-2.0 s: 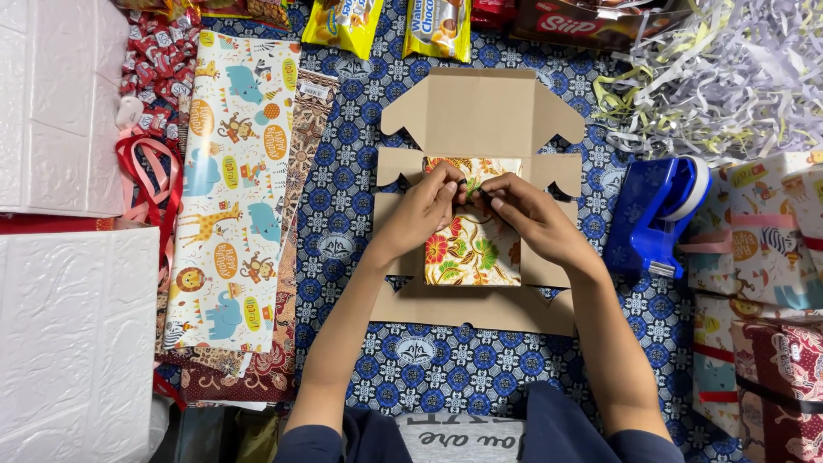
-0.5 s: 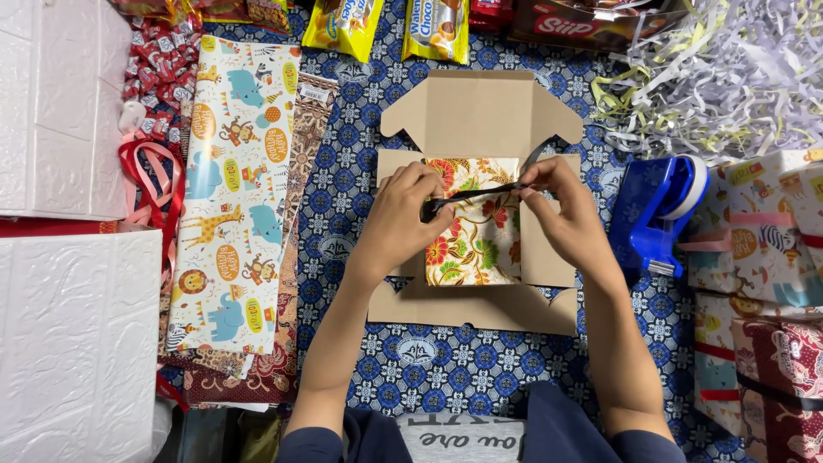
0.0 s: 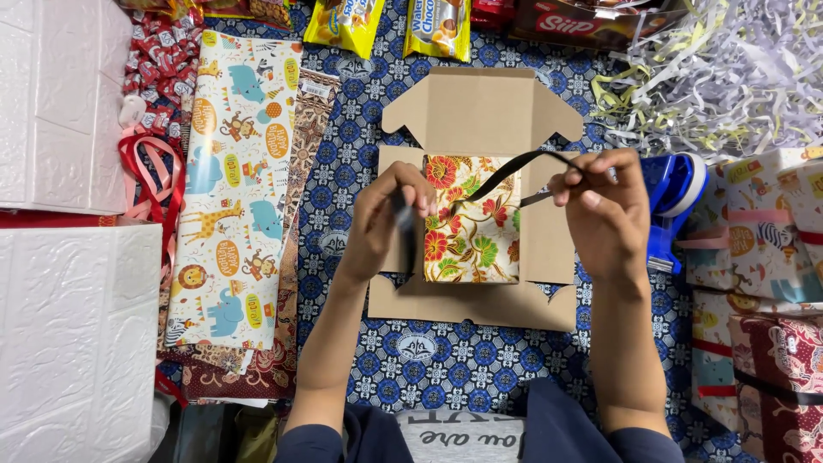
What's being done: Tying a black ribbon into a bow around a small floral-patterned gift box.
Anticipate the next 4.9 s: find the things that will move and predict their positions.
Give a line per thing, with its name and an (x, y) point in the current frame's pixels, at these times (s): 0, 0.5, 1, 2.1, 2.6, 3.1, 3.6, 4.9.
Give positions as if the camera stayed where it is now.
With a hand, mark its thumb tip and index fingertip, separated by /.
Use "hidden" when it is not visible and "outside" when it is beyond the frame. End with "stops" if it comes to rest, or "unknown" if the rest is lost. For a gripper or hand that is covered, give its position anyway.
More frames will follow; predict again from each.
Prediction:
black ribbon: (489, 185) (531, 207) (548, 196) (509, 138) (512, 148) (518, 143) (511, 148) (540, 164)
left hand: (414, 190)/(427, 207) (290, 146)/(334, 126) (397, 107)/(428, 117) (533, 131)/(531, 132) (555, 147)/(542, 134) (524, 143)/(519, 138) (496, 127)/(485, 119) (510, 178)/(510, 164)
right hand: (587, 195)/(601, 168) (769, 139)/(822, 107) (760, 137)/(756, 124) (530, 127)/(528, 111) (538, 139)/(541, 126) (523, 150)/(538, 141) (520, 224)/(501, 197) (613, 165)/(603, 142)

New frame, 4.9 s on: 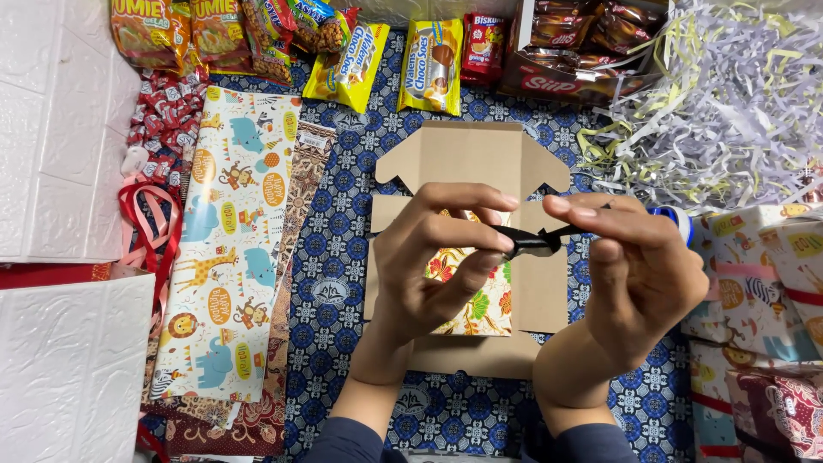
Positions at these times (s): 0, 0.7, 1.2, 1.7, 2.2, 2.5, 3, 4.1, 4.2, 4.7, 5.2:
black ribbon: (530, 240) (421, 241) (413, 229) (475, 205) (520, 207) (510, 193) (525, 245) (493, 211) (507, 219) (512, 231) (505, 233)
left hand: (503, 257)/(502, 243) (309, 210)/(299, 215) (356, 203)/(352, 200) (469, 247)/(455, 172) (489, 235)/(482, 234) (453, 226)/(455, 222) (403, 216)/(412, 213) (483, 222)/(485, 216) (502, 232)/(501, 227) (500, 224)/(513, 223) (476, 209)/(498, 215)
right hand: (598, 242)/(588, 218) (686, 211)/(692, 208) (490, 256)/(490, 194) (487, 209)/(464, 203) (555, 195)/(518, 177) (606, 181)/(554, 148) (738, 219)/(686, 171) (533, 241)/(536, 218) (526, 240)/(552, 202) (520, 236)/(500, 220) (525, 270)/(484, 267)

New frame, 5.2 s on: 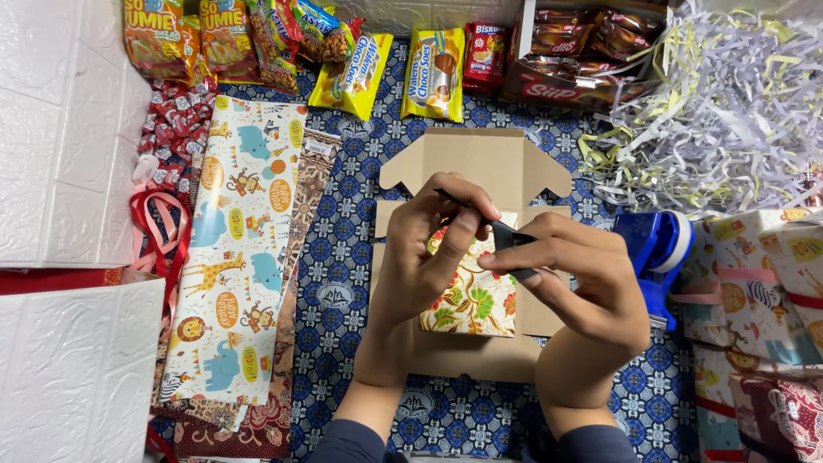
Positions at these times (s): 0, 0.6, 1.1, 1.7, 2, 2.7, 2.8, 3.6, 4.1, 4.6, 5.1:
black ribbon: (503, 234) (512, 236) (521, 227) (512, 213) (498, 239) (502, 289) (505, 286) (493, 249) (484, 255) (476, 239) (467, 241)
left hand: (475, 211)/(496, 216) (484, 231)/(499, 238) (491, 236)/(512, 236) (481, 226)/(486, 214) (446, 238)/(452, 228) (469, 279)/(475, 263) (467, 278)/(472, 266) (415, 258)/(421, 250) (354, 262)/(362, 255) (308, 229)/(313, 234) (305, 193)/(280, 163)
right hand: (522, 270)/(483, 267) (515, 241)/(506, 224) (536, 227)/(515, 186) (564, 223)/(568, 213) (573, 251)/(566, 229) (559, 283)/(534, 261) (565, 281)/(539, 257) (621, 265)/(613, 243) (652, 269)/(632, 256) (664, 229)/(649, 225) (687, 219)/(692, 191)

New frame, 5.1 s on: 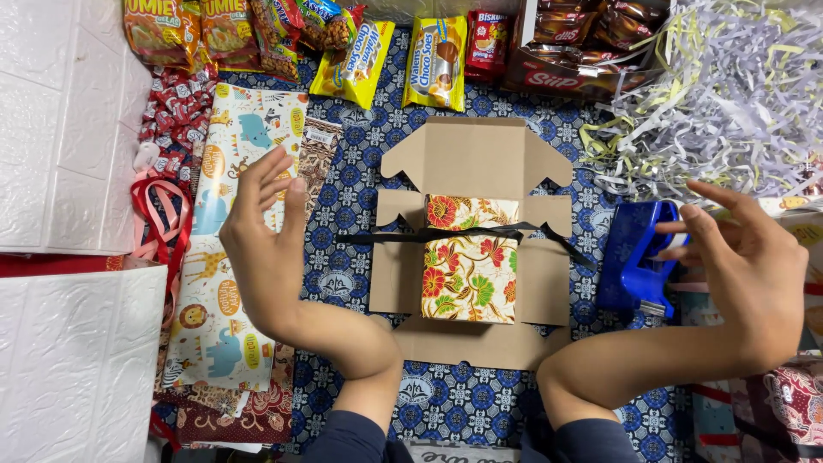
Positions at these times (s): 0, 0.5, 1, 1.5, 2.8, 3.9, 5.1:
black ribbon: (469, 231) (477, 227) (477, 245) (473, 248) (477, 245) (480, 247) (488, 249)
left hand: (306, 181)/(282, 151) (460, 269)/(455, 208) (452, 262)/(439, 225) (455, 256)/(435, 248) (456, 246)/(443, 249) (464, 246)/(472, 245) (478, 242)/(461, 247)
right hand: (691, 211)/(696, 182) (505, 252)/(509, 212) (503, 252)/(512, 241) (493, 255)/(514, 250) (499, 245)/(506, 245) (496, 250)/(500, 248) (509, 249)/(508, 258)

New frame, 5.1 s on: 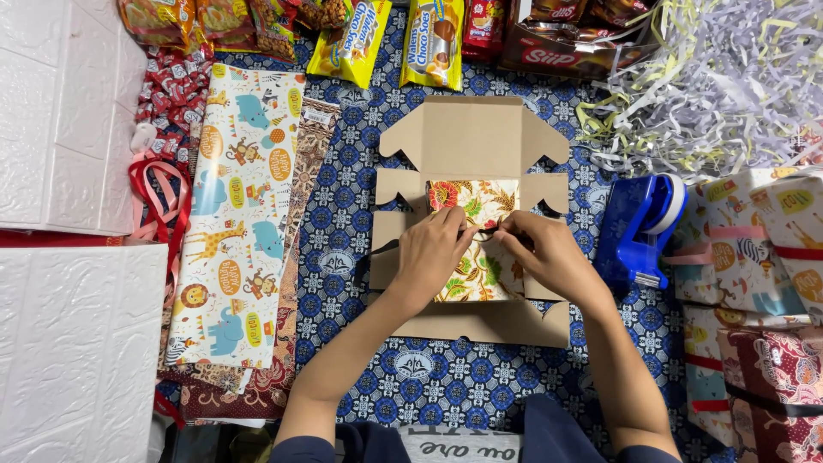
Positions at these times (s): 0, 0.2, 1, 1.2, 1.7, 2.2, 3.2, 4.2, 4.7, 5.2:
left hand: (474, 226)/(457, 231) (473, 225)/(456, 232) (461, 232)/(447, 243) (470, 225)/(452, 240) (449, 206)/(456, 219) (459, 220)/(471, 216) (462, 225)/(473, 198) (466, 218)/(461, 216) (465, 221)/(462, 218) (473, 226)/(465, 229)
right hand: (504, 232)/(503, 241) (502, 226)/(499, 241) (480, 234)/(474, 236) (482, 233)/(477, 233) (493, 224)/(478, 232) (487, 235)/(473, 224) (479, 234)/(473, 213) (481, 230)/(474, 220) (478, 239)/(476, 234) (479, 227)/(473, 205)

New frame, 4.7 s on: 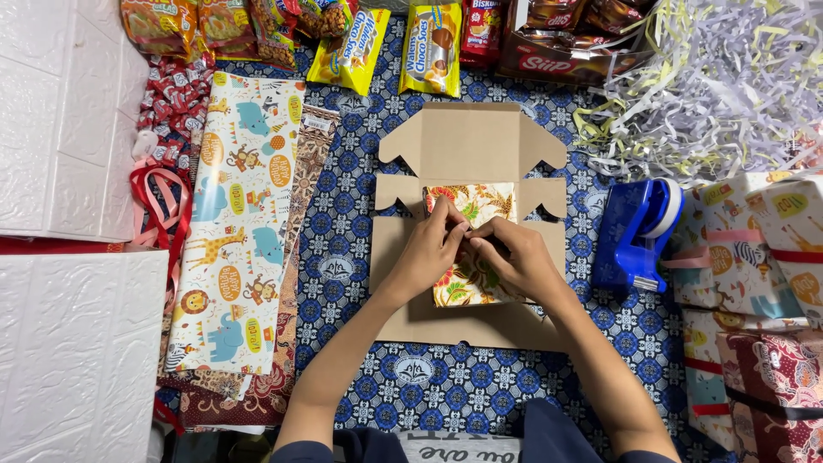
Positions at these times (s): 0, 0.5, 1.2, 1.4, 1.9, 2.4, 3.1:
black ribbon: (468, 233) (474, 228) (480, 229) (481, 227) (477, 225) (485, 237) (483, 234)
left hand: (464, 225)/(461, 221) (472, 229)/(464, 232) (470, 228)/(463, 232) (464, 229)/(457, 234) (443, 224)/(439, 226) (470, 272)/(474, 246) (448, 260)/(427, 248)
right hand: (477, 242)/(475, 237) (478, 230)/(472, 209) (494, 216)/(490, 216) (511, 210)/(509, 212) (516, 211)/(517, 214) (510, 257)/(501, 239) (509, 278)/(529, 273)

